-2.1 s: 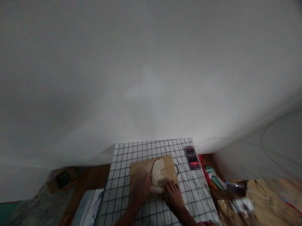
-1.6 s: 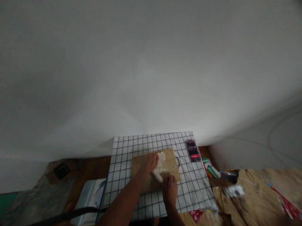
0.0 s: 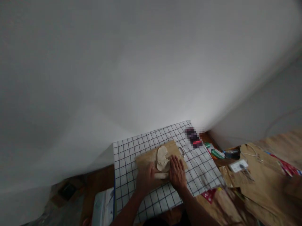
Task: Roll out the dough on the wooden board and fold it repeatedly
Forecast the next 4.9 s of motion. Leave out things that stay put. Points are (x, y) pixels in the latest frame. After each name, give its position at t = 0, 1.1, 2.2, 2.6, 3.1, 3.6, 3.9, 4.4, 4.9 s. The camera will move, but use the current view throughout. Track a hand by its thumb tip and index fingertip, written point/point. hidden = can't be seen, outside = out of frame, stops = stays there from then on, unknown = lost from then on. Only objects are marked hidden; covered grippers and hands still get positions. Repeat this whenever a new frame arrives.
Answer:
wooden rolling pin: (161, 176) (162, 167) (160, 167) (160, 166) (159, 165) (158, 170) (158, 175) (160, 167) (159, 164)
left hand: (153, 169)/(155, 164) (158, 151)/(159, 144) (151, 157)/(150, 158) (154, 151)/(155, 150) (155, 151)/(157, 145) (150, 165)/(151, 155) (151, 172)/(153, 167) (153, 153)/(152, 154) (152, 152)/(155, 144)
right hand: (172, 168)/(171, 158) (171, 168)/(171, 156) (171, 164)/(171, 154) (170, 165)/(170, 153) (170, 166)/(169, 153) (167, 166)/(167, 154) (168, 167)/(167, 155) (169, 162)/(168, 152) (169, 163)/(168, 151)

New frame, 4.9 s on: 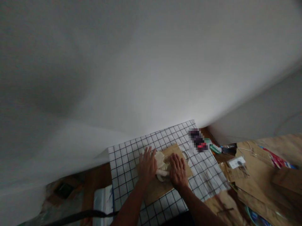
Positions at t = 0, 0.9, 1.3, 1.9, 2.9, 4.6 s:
wooden rolling pin: (163, 173) (163, 178) (164, 181) (161, 174) (161, 175) (161, 170)
left hand: (154, 159)/(157, 150) (154, 175)/(154, 164) (154, 177)/(156, 175) (151, 165)/(153, 157) (151, 172)/(150, 161) (151, 168)/(151, 157)
right hand: (172, 169)/(171, 157) (171, 169)/(166, 157) (173, 171)/(170, 160) (171, 167)/(168, 156) (169, 168)/(166, 157) (168, 164)/(164, 153)

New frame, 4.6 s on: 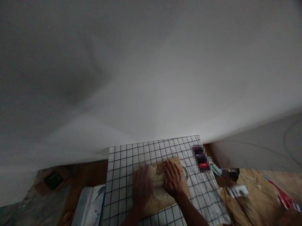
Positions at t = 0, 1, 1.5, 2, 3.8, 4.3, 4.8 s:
wooden rolling pin: (158, 183) (160, 193) (159, 184) (159, 181) hidden hidden (183, 217)
pale dough: (158, 185) (158, 185) (158, 185) (158, 185) (162, 185) (168, 177) (164, 180)
left hand: (148, 179)/(150, 167) (151, 188)/(153, 185) (151, 172)/(153, 167) (153, 168)/(155, 158) (164, 183)/(166, 173) (168, 185)/(164, 189) (151, 183)/(152, 181)
right hand: (166, 178)/(164, 166) (170, 189)/(169, 178) (168, 178)/(167, 167) (167, 178)/(165, 166) unknown

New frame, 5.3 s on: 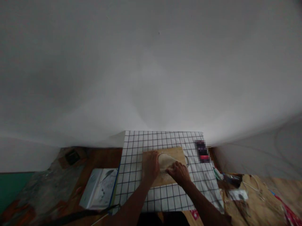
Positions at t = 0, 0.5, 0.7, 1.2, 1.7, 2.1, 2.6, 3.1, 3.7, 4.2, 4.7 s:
wooden rolling pin: (164, 170) (165, 170) (165, 172) (166, 175) (165, 178) (166, 178) (168, 167) (166, 169) (168, 171) (165, 173) (168, 169)
left hand: (157, 161)/(160, 154) (158, 159)/(159, 151) (158, 161)/(161, 151) (158, 166)/(162, 155) (158, 166)/(161, 156) (158, 163)/(161, 154) (158, 159)/(159, 151) (159, 159)/(159, 150) (160, 162)/(162, 152) (159, 167)/(162, 157) (158, 162)/(162, 153)
right hand: (167, 170)/(172, 167) (171, 164)/(169, 155) (172, 167)/(170, 157) (175, 173)/(177, 163) (177, 172)/(174, 164) (170, 183)/(172, 175) (174, 162)/(175, 163) (172, 160)/(168, 151) (176, 164)/(177, 154) (178, 173)/(176, 167) unknown

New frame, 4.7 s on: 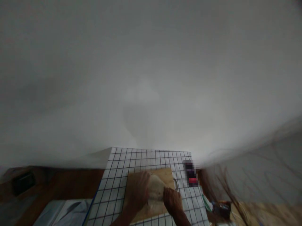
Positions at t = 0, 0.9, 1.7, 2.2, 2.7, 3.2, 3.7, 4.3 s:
wooden rolling pin: (156, 196) (156, 195) (152, 212) (153, 212) (158, 198) (158, 198) (159, 194) (157, 196)
left hand: (146, 187)/(151, 175) (151, 188)/(154, 173) (145, 213)/(150, 198) (149, 180)/(152, 177) (158, 175)/(160, 169) (162, 177)/(167, 169) (155, 179)/(160, 171) (150, 189)/(155, 176)

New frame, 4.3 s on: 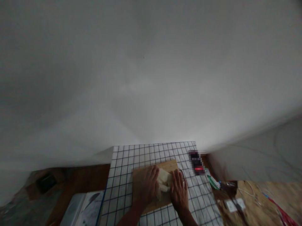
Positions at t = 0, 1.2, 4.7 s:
wooden rolling pin: (164, 188) (166, 183) (169, 212)
left hand: (157, 182)/(160, 170) (159, 174)/(163, 164) (152, 200)/(156, 197)
right hand: (173, 186)/(173, 173) (175, 179)/(176, 166) (185, 215)/(185, 221)

